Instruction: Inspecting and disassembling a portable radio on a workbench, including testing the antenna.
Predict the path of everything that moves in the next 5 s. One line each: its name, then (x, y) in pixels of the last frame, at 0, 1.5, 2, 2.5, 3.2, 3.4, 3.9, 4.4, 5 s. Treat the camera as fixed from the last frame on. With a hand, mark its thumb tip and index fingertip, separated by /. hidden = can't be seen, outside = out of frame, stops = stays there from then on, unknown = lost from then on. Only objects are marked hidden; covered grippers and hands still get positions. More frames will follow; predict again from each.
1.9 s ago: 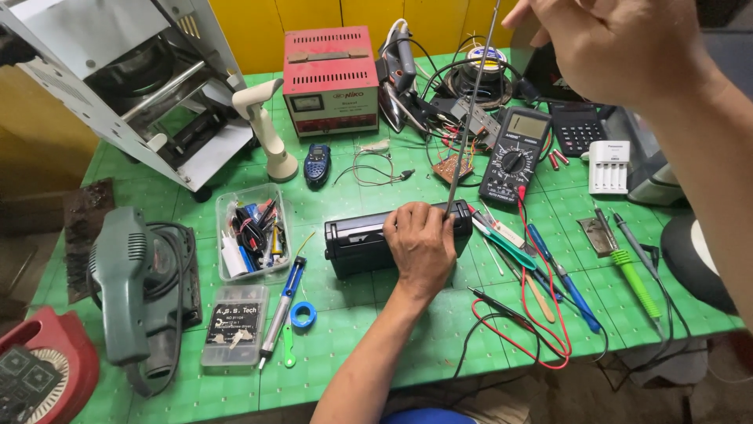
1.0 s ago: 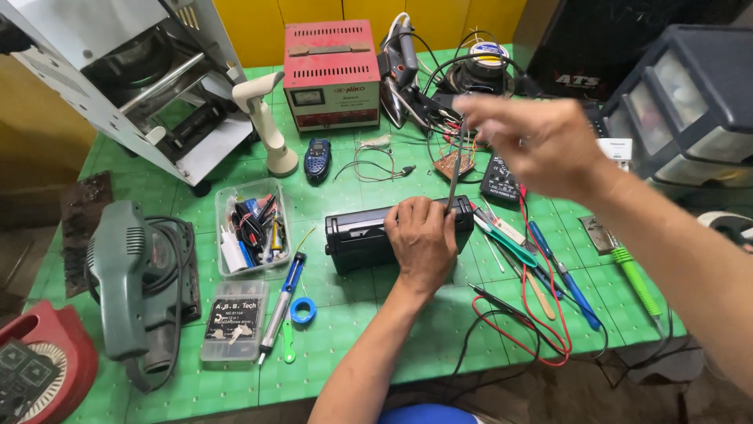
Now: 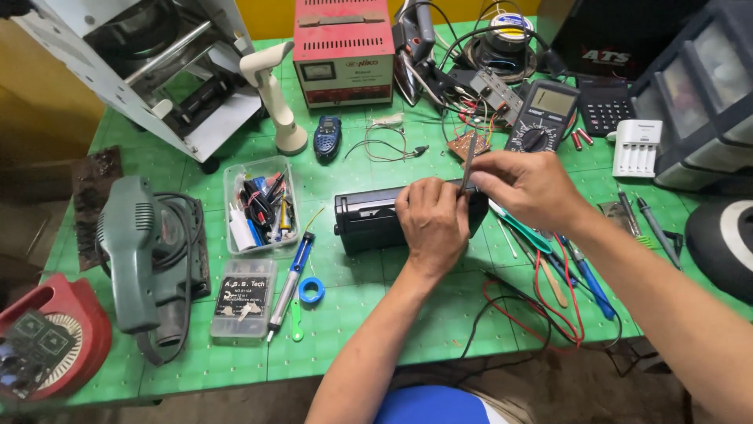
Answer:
left hand: (465, 196)/(455, 199) (371, 228)/(343, 179) (373, 227)/(346, 178) (373, 229)/(344, 177) (376, 226)/(351, 179) (376, 224)/(356, 182) (374, 220)/(360, 184) (375, 217)/(364, 194) (373, 217)/(364, 196)
right hand: (475, 178)/(465, 161) (457, 189)/(452, 182) (456, 185)/(448, 180) (452, 187)/(441, 180) (443, 195)/(435, 190) (442, 194)/(436, 192) (441, 198)/(440, 197) stops

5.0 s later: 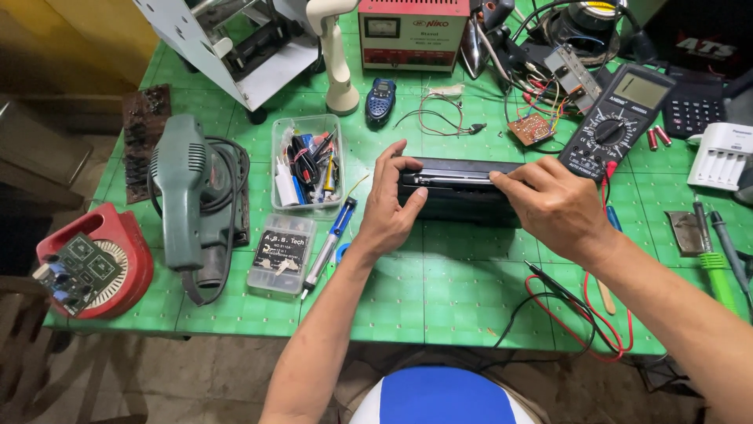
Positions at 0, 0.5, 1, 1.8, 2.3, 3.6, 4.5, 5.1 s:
left hand: (426, 189)/(419, 166) (419, 180)/(420, 165) stops
right hand: (508, 177)/(497, 179) (511, 178)/(497, 178) (513, 177)/(499, 178) (515, 181)/(499, 178) (512, 180)/(502, 167) (524, 181)/(528, 181) (533, 181)/(530, 173) (520, 184)/(521, 177)

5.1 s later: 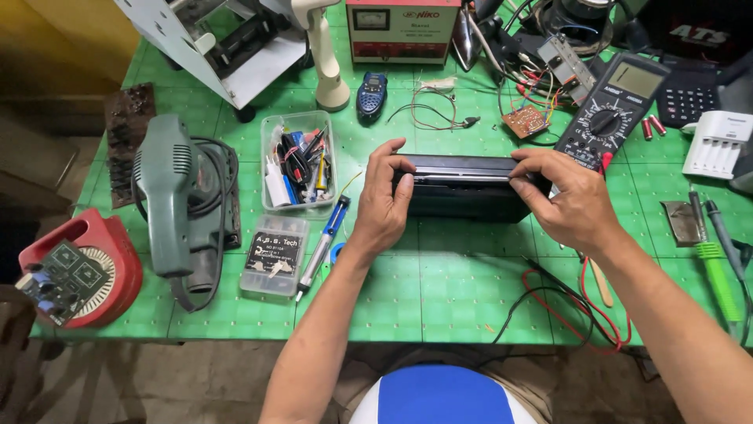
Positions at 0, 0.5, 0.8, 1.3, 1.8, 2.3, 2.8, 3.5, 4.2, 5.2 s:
left hand: (408, 175)/(412, 169) (411, 178)/(416, 174) (412, 178)/(417, 175) (406, 180)/(408, 165) (407, 176)/(413, 157) (408, 172)/(412, 150) (413, 170)/(410, 145) (401, 168)/(407, 142) (415, 166)/(407, 139) (414, 216)/(384, 141)
right hand: (513, 180)/(514, 173) (512, 179)/(510, 173) (511, 179)/(509, 173) (512, 179)/(510, 174) (512, 180)/(511, 176) (508, 179)/(513, 174) (508, 177)/(515, 175) (470, 170)/(478, 150) (529, 177)/(529, 152) (517, 204)/(533, 149)

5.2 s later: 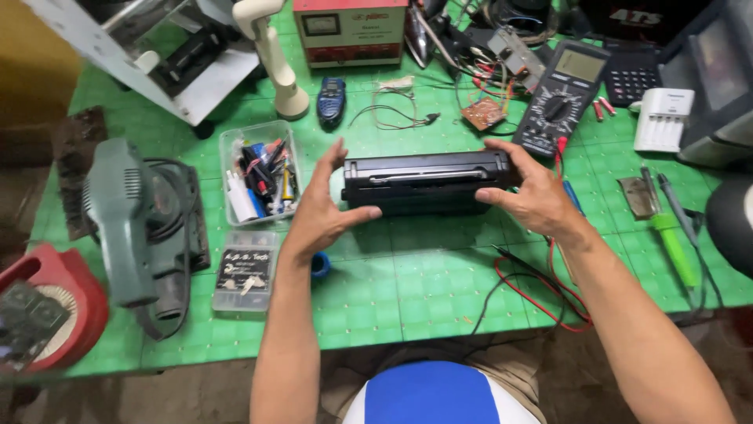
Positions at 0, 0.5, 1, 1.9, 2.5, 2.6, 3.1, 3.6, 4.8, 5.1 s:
left hand: (380, 216)/(343, 144) (353, 209)/(343, 156) (356, 192)/(342, 150) (362, 202)/(342, 149) (362, 201)/(342, 150) (362, 200)/(341, 149) (364, 199)/(341, 147) (365, 201)/(342, 149) (479, 237)/(407, 209) (483, 240)/(409, 207)
right hand: (479, 194)/(489, 139) (481, 181)/(482, 139) (478, 172)/(479, 134) (476, 181)/(483, 137) (476, 186)/(485, 139) (477, 185)/(486, 138) (477, 183)/(486, 136) (477, 188)/(486, 139) (456, 226)/(488, 181) (443, 231)/(486, 189)

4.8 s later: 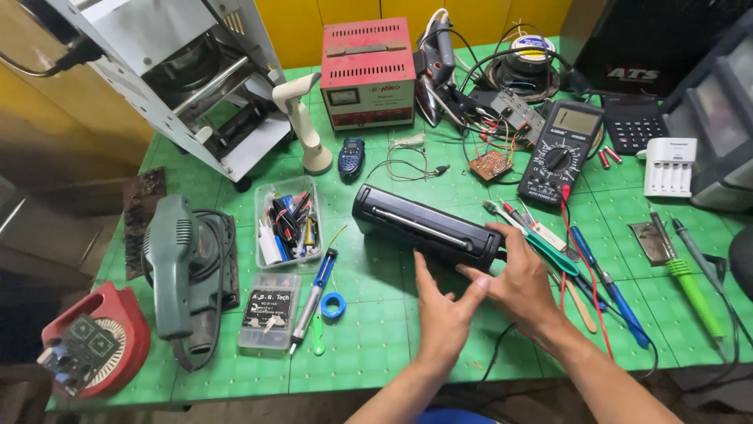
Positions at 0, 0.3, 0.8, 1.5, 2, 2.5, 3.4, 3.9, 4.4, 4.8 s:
black portable radio with telescopic antenna: (426, 230) (425, 227) (417, 223) (411, 218) (421, 215) (428, 220) (430, 231) (431, 222) stops
left hand: (482, 280)/(417, 254) (486, 283)/(419, 252) (477, 279)/(400, 238) (445, 277)/(392, 247) (412, 278)/(387, 229) (375, 258)/(379, 203) (388, 243)/(380, 197) (381, 191)/(385, 182) (384, 182)/(386, 182) (383, 183)/(386, 182)
right hand: (463, 271)/(491, 227) (451, 275)/(489, 235) (470, 278)/(460, 250) (436, 300)/(439, 264) (448, 283)/(441, 266) (503, 230)/(499, 218) (476, 199)/(475, 194) (466, 181)/(466, 177) (462, 176)/(462, 172) (462, 157)/(461, 161)

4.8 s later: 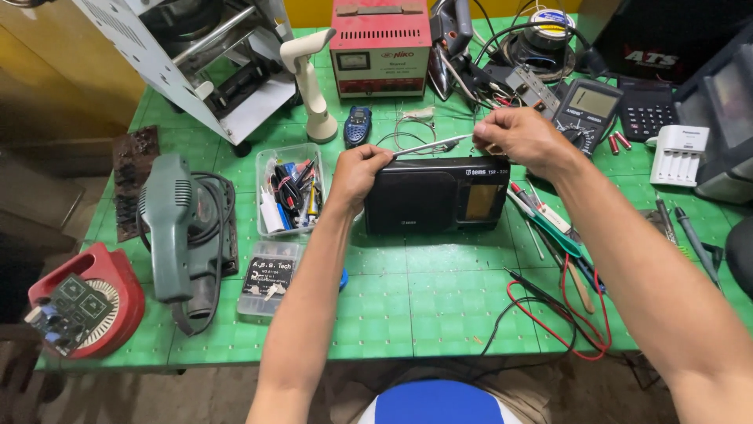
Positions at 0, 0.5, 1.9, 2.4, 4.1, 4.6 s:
right hand: (477, 131)/(474, 136) (470, 107)/(471, 116) (451, 59)/(439, 79) (442, 85)/(441, 84) unknown

